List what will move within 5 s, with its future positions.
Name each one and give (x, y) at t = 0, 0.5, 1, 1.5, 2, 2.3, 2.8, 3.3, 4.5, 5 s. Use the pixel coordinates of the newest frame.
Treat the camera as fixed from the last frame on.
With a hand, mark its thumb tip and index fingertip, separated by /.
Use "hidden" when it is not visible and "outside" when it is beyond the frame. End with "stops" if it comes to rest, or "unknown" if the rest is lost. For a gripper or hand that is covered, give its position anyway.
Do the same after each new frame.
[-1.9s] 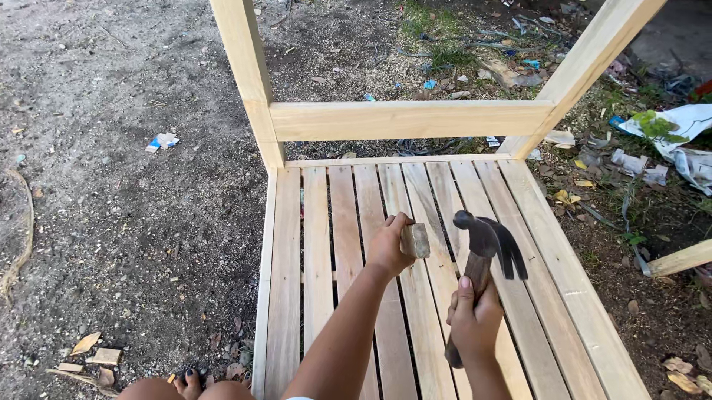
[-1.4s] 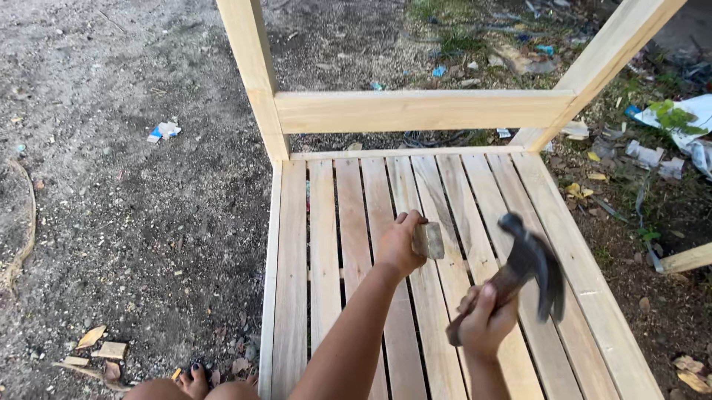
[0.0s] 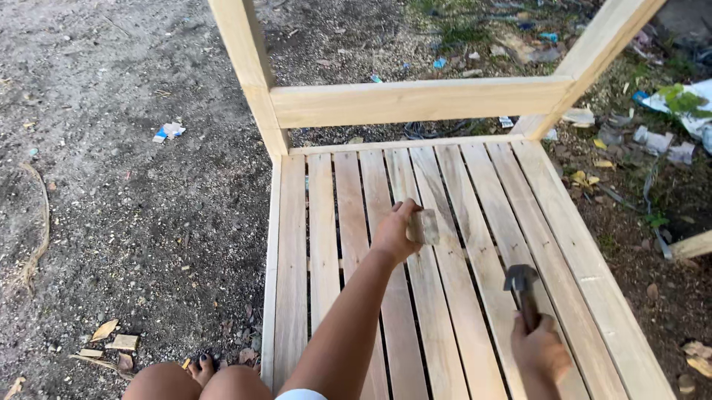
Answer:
claw hammer with dark wooden handle: (531, 313) (544, 332) (544, 332) (544, 332) (544, 332) (544, 332) (544, 332) (544, 332) (526, 303) (530, 303)
tapered wooden wedge: (422, 226) (407, 223) (403, 260) (453, 313) (459, 331) (436, 329) (446, 289) (448, 286) (415, 257) (424, 248)
left hand: (418, 244)/(419, 209) (398, 222)/(392, 203) (402, 243)/(411, 253) (459, 321)/(449, 309) (468, 367)/(446, 326) (439, 354)/(434, 342) (456, 313)/(444, 296) (460, 306)/(446, 290) (417, 230)/(426, 247) (424, 224)/(428, 237)
right hand: (515, 314)/(539, 319) (479, 350)/(498, 325) (476, 349)/(495, 325) (476, 362)/(495, 333) (478, 341)/(498, 317) (475, 330)/(491, 303) (487, 338)/(500, 315) (485, 351)/(498, 325) (499, 309)/(539, 293) (507, 304)/(548, 289)

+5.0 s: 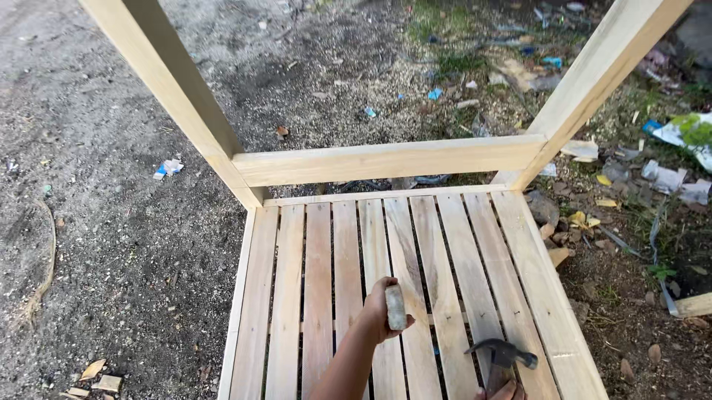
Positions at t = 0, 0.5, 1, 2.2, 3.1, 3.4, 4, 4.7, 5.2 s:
claw hammer with dark wooden handle: (497, 380) (501, 377) (469, 368) (485, 338) (476, 362) (468, 345) (474, 352) (440, 328) (439, 332)
tapered wooden wedge: (395, 306) (418, 292) (408, 273) stops
left hand: (394, 280)/(401, 292) (424, 294)/(396, 251) (427, 276)/(406, 245) (412, 291)/(399, 253) (411, 290)/(400, 254) (407, 291)/(397, 254) (407, 299)/(396, 261) stops
right hand: (481, 371)/(524, 359) (487, 372)/(518, 364) (448, 344)/(453, 355) (464, 334)/(476, 324) (456, 344)/(465, 322) (455, 330)/(459, 340) (452, 340)/(458, 333) (432, 309)/(442, 315) (424, 318)/(438, 319)

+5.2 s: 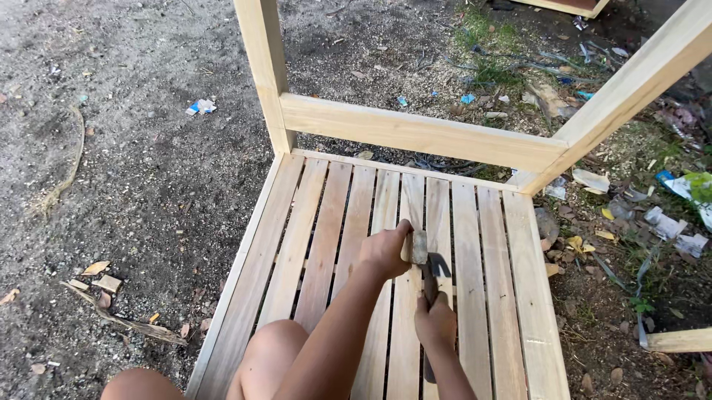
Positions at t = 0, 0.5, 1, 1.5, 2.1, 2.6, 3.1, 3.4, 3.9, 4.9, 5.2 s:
claw hammer with dark wooden handle: (432, 303) (453, 333) (453, 346) (452, 346) (453, 340) (409, 278) (426, 346) (481, 358) (488, 368) (439, 386) (427, 382)
tapered wooden wedge: (415, 246) (413, 247) (401, 299) (397, 304) (374, 280) (344, 278) (347, 281) (396, 296) (410, 296) (418, 287) (420, 285)
left hand: (407, 266)/(407, 233) (405, 273)/(406, 231) (401, 335)/(405, 300) (399, 313)/(396, 317) (380, 308)/(382, 309) (338, 276)/(345, 310) (353, 284)/(351, 309) (387, 297)/(394, 320) (408, 288)/(419, 308) (427, 274)/(424, 295) (426, 275)/(426, 294)
right hand: (418, 294)/(429, 298) (438, 322)/(451, 331) (441, 339)/(460, 343) (440, 342)/(456, 348) (438, 332)/(454, 340) (393, 276)/(402, 281) (414, 335)/(418, 341) (464, 352)/(472, 358) (473, 357)/(479, 364) (433, 395)/(449, 371) (426, 392)/(441, 363)

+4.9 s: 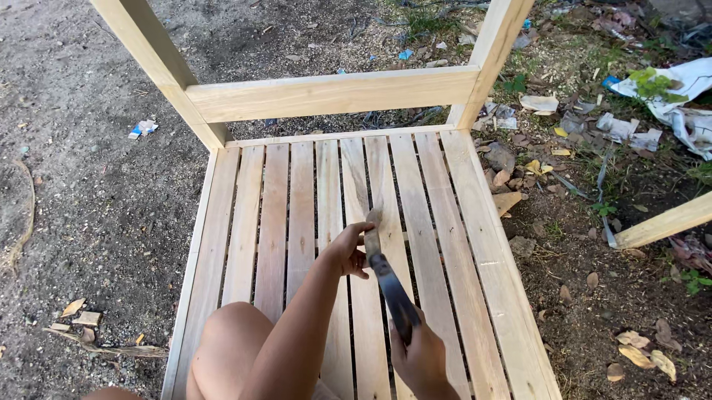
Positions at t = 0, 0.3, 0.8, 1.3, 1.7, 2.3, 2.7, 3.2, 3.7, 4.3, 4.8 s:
claw hammer with dark wooden handle: (404, 322) (393, 321) (433, 270) (425, 258) (439, 295) (438, 304) (433, 271) (423, 238) (409, 256) (444, 291) (459, 304)
tapered wooden wedge: (372, 238) (373, 235) (374, 238) (376, 238) (374, 258) (377, 262) (374, 254) (375, 249) (376, 246) (373, 261) (323, 262)
left hand: (375, 222)/(380, 244) (374, 223)/(382, 243) (373, 223)/(382, 241) (379, 225)/(388, 245) (371, 259)/(382, 256) (375, 274)/(371, 264) (372, 257)/(377, 255) (372, 248)/(384, 253) (373, 245)/(386, 254) (382, 296)/(376, 283) (319, 268)/(337, 278)
right hand: (399, 331)/(411, 306) (393, 331)/(403, 301) (418, 277)/(433, 268) (414, 259)/(424, 257) (429, 293)/(439, 297) (427, 306)/(445, 302) (422, 269)/(433, 268) (410, 238)/(421, 237) (398, 253)/(411, 251) (433, 292)/(450, 292) (448, 294)/(459, 295)

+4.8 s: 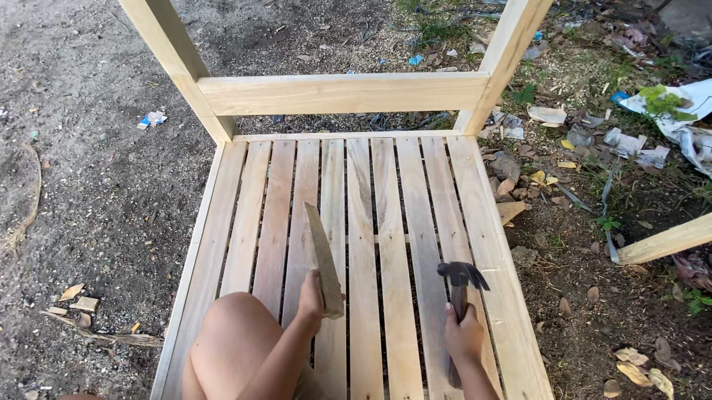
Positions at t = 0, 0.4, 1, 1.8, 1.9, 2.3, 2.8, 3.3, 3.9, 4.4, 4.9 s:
claw hammer with dark wooden handle: (458, 311) (505, 336) (510, 339) (492, 334) (484, 333) (474, 320) (475, 315) (508, 305) (515, 293) (505, 297) (499, 314)
tapered wooden wedge: (324, 261) (373, 268) (374, 258) (351, 258) (351, 258) (353, 247) (448, 248) (451, 231) (455, 215) stops
left hand: (319, 267)/(337, 278) (360, 267)/(377, 286) (368, 282)/(354, 277) (404, 334)/(394, 282) (401, 337)/(395, 284) (363, 293)/(340, 259) (455, 262)/(448, 253) (465, 233)/(467, 239) (465, 201)/(469, 212) (462, 201)/(466, 211) (445, 207)/(448, 221)
right hand: (448, 301)/(459, 303) (492, 327)/(495, 339) (500, 331)/(499, 338) (479, 331)/(488, 336) (472, 323)/(477, 332) (462, 310)/(471, 315) (462, 309)/(468, 317) (488, 299)/(502, 303) (490, 292)/(510, 294) (480, 294)/(499, 287) (482, 307)/(505, 311)

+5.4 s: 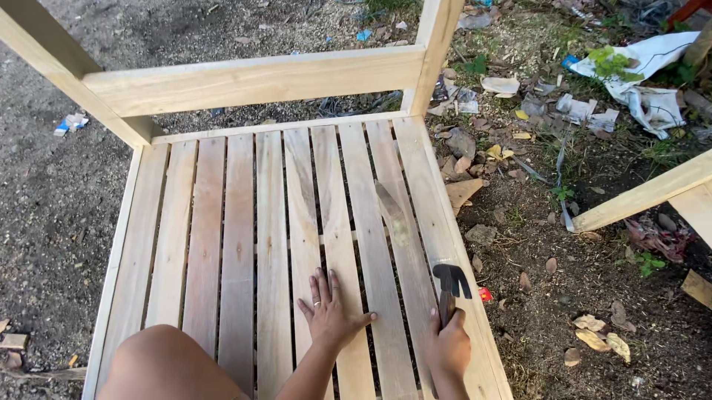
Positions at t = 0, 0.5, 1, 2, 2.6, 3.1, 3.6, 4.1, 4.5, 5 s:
claw hammer with dark wooden handle: (447, 310) (450, 321) (408, 248) (393, 262) (420, 320) (421, 299) (422, 306) (421, 307) (436, 272) (458, 263)
left hand: (376, 318)/(328, 270) (379, 327)/(331, 271) (357, 308)/(337, 269) (353, 317)/(343, 266) (341, 318)/(333, 268) (375, 323)/(351, 257) (376, 327)/(349, 261) stops
right hand: (433, 311)/(451, 316) (429, 326)/(448, 325) (387, 269)/(399, 266) (381, 267)/(393, 274) (409, 326)/(425, 330) (410, 312)/(422, 317) (412, 318)/(420, 328) (412, 319)/(419, 328) (420, 290)/(425, 295) (432, 274)/(437, 274)

